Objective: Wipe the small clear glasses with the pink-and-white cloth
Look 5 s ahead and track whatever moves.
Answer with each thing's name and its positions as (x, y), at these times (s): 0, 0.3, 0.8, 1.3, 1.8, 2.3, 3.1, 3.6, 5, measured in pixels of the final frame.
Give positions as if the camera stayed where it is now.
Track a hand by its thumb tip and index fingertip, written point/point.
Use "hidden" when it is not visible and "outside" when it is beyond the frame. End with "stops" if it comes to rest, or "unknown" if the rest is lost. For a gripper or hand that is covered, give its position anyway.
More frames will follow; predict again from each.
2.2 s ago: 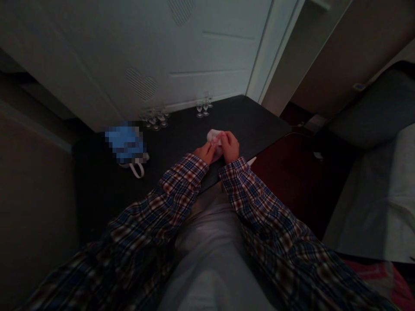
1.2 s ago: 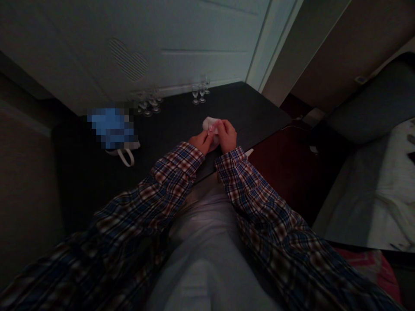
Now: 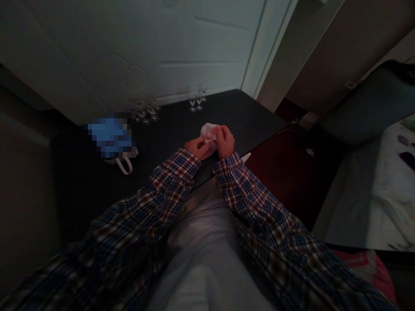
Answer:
left hand: (210, 143)/(209, 148) (209, 139)/(208, 148) (206, 136)/(206, 149) (203, 135)/(205, 147) (208, 137)/(206, 149) (210, 137)/(207, 147) (208, 135)/(206, 144) (209, 137)/(208, 145) (209, 139)/(209, 144)

